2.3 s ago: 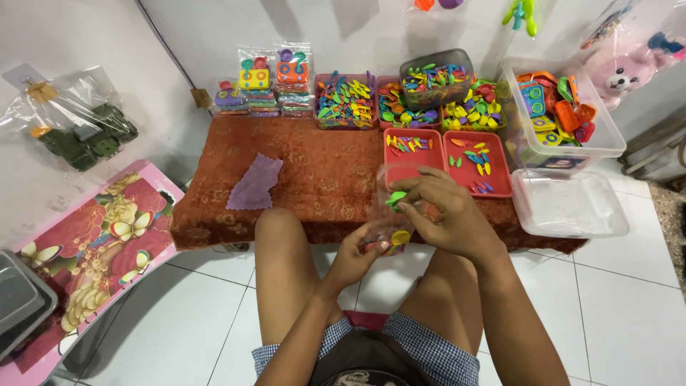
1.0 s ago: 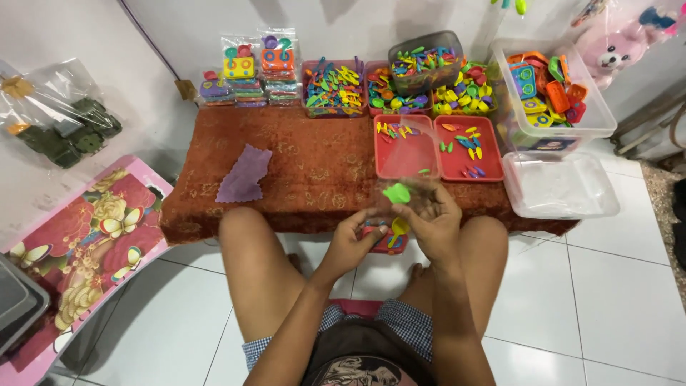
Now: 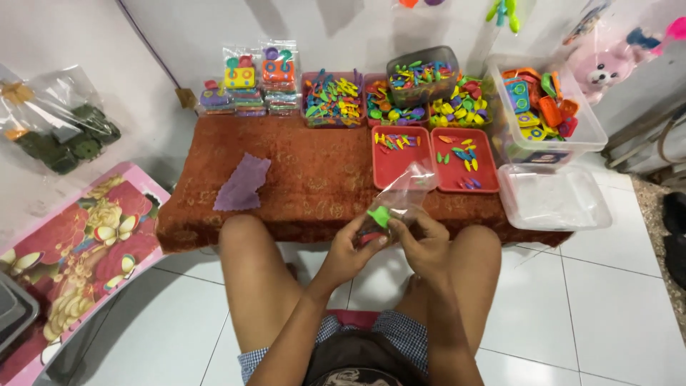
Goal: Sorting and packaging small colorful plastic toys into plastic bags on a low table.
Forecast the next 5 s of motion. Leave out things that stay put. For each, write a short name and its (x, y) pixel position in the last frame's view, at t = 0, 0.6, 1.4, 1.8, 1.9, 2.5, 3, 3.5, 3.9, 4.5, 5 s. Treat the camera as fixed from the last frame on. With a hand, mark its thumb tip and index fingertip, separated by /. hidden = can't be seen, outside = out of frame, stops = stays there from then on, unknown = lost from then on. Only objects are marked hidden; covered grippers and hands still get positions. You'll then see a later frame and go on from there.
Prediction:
clear bag with red toy stove and pans: (384, 218) (380, 224) (377, 234) (378, 239) (378, 237) (370, 225) (376, 226) (373, 235) (379, 239) (376, 237) (368, 225)
small green toy pan: (379, 217) (373, 218) (374, 226) (374, 226) (375, 224) (367, 220) (367, 226) (371, 233) (372, 239) (371, 229) (362, 223)
left hand: (390, 242)/(383, 212) (375, 227)/(374, 208) (370, 225)/(370, 214) (375, 232)/(371, 213) (374, 231)/(372, 213) (367, 225)/(361, 205) (369, 232)/(363, 209) (378, 243)/(374, 221) (376, 248)/(376, 220) (370, 242)/(369, 218) (362, 234)/(361, 211)
right hand: (389, 218)/(394, 225) (381, 222)/(386, 217) (374, 233)/(387, 218) (380, 226)/(388, 216) (388, 221)/(392, 216) (377, 226)/(383, 214) (419, 217)/(448, 189) (384, 246)/(388, 231) (385, 228)/(395, 220) (380, 226)/(385, 234) (369, 226)/(369, 228)

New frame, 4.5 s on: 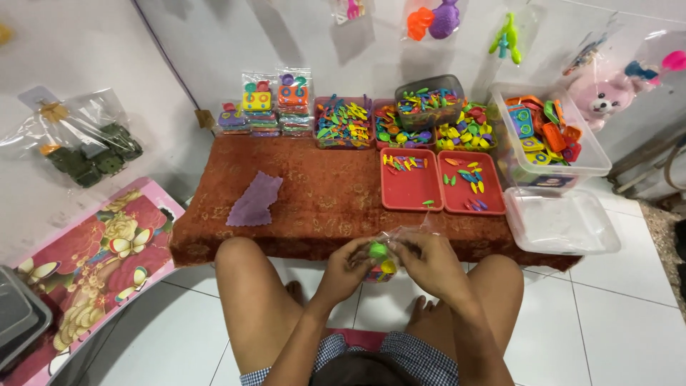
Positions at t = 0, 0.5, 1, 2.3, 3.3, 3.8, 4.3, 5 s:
clear bag with red toy stove and pans: (383, 258) (374, 246) (365, 182) (368, 186) (368, 190) (369, 188) (374, 186) (366, 194)
small green toy pan: (377, 250) (369, 245) (363, 176) (367, 181) (370, 188) (369, 185) (371, 187) (377, 172)
left hand: (376, 264)/(375, 239) (368, 255)/(368, 233) (354, 192)/(361, 182) (362, 199)/(364, 194) (369, 203)/(366, 199) (366, 200)/(364, 193) (365, 201)/(366, 189) (372, 196)/(374, 190)
right hand: (387, 248)/(392, 255) (376, 247)/(375, 249) (374, 182)/(372, 184) (373, 178)/(372, 175) (376, 187)/(376, 182) (376, 192)/(373, 186) (377, 195)/(377, 189) (391, 165)/(388, 170)

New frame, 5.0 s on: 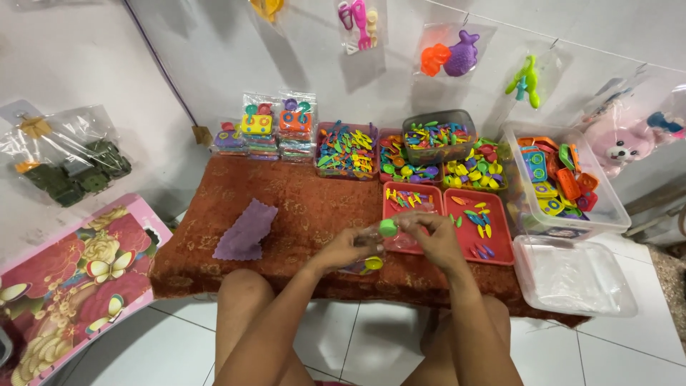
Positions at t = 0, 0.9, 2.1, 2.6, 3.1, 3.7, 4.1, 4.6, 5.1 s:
clear bag with red toy stove and pans: (373, 250) (373, 257) (376, 261) (372, 253) (379, 247) (378, 247) (375, 248) (380, 235) (379, 237)
small green toy pan: (387, 227) (414, 210) (389, 237) (380, 226) (382, 223) (380, 228) stops
left hand: (380, 252)/(381, 245) (386, 258)/(384, 245) (386, 250)/(385, 236) (378, 241)/(376, 227) (382, 230)/(386, 224) (377, 232)/(381, 222) (375, 223)/(380, 220) (379, 223)/(380, 217) (376, 217)/(377, 212)
right hand: (403, 222)/(399, 227) (419, 215)/(428, 213) (397, 224)/(405, 208) (387, 232)/(392, 222) (387, 231)/(393, 219) (391, 226)/(395, 222) (387, 230)/(394, 220) (392, 224)/(399, 221) (391, 223)/(397, 215)

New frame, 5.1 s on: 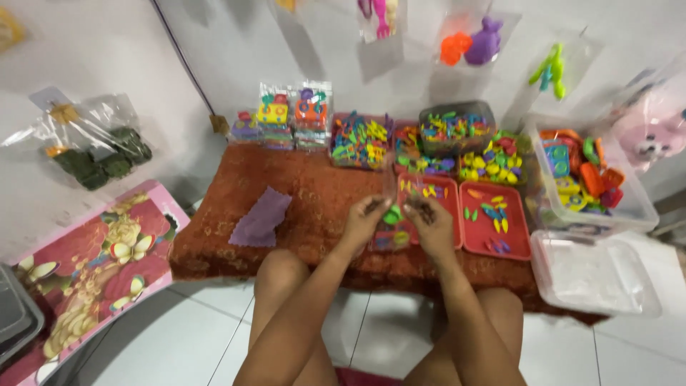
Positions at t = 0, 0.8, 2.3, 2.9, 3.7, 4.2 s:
clear bag with red toy stove and pans: (392, 223) (395, 215) (386, 208) (384, 207) (390, 208) (392, 210)
small green toy pan: (392, 216) (387, 203) (375, 202) (374, 201) (382, 202) (383, 205)
left hand: (389, 203)/(390, 199) (396, 223)/(390, 201) (390, 214)/(382, 196) (391, 213)/(381, 193) (380, 200)/(379, 191) (380, 200)/(381, 193)

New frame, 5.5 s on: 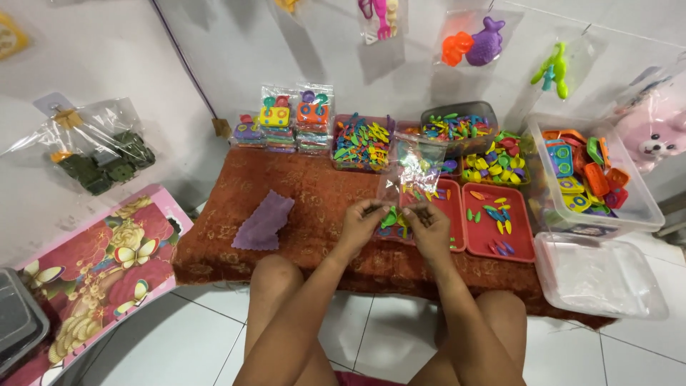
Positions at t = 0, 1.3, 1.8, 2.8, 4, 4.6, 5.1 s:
clear bag with red toy stove and pans: (399, 216) (396, 216) (398, 219) (405, 229) (392, 219) (363, 212) (193, 113)
small green toy pan: (390, 219) (388, 216) (390, 218) (396, 221) (382, 211) (357, 203) (181, 106)
left hand: (389, 210)/(388, 205) (382, 203)/(382, 196) (386, 213)/(385, 198) (397, 227)/(392, 210) (385, 225)/(376, 210) (355, 220)/(345, 202) (187, 128)/(176, 116)
right hand: (403, 213)/(408, 209) (419, 206)/(423, 203) (417, 210)/(425, 203) (425, 208)/(430, 200) (405, 226)/(414, 211) (390, 225)/(397, 206) (436, 219)/(445, 193)

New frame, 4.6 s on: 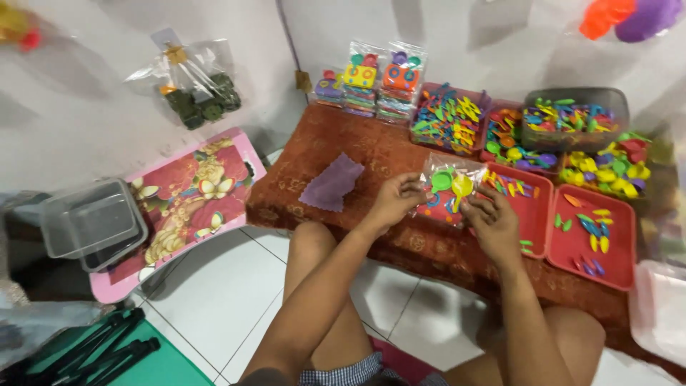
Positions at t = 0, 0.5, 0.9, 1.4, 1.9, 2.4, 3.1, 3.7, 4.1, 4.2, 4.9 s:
clear bag with red toy stove and pans: (447, 191) (288, 57) (297, 55) (317, 69) (325, 66) (356, 64) stops
small green toy pan: (442, 180) (278, 48) (291, 46) (316, 59) (323, 56) (357, 54) stops
empty clear plastic bag: hidden hidden hidden hidden hidden hidden hidden outside outside (670, 248) (481, 192)
left hand: (430, 196)/(422, 175) (277, 72)/(268, 59) (288, 65)/(285, 55) (307, 76)/(306, 68) (314, 73)/(306, 63) (358, 151)/(347, 154) (435, 165)/(420, 167) (445, 214)/(437, 213) (453, 211)/(454, 201) (468, 214)/(475, 194) (471, 194)/(475, 184)
right hand: (467, 209)/(480, 190) (525, 214)/(544, 187) (541, 232)/(553, 212) (536, 256)/(555, 225) (518, 247)/(538, 218) (485, 228)/(498, 202) (633, 298)/(591, 288) (662, 278)/(667, 279) (675, 263)/outside (653, 252)/(662, 251) (498, 196)/(505, 187)

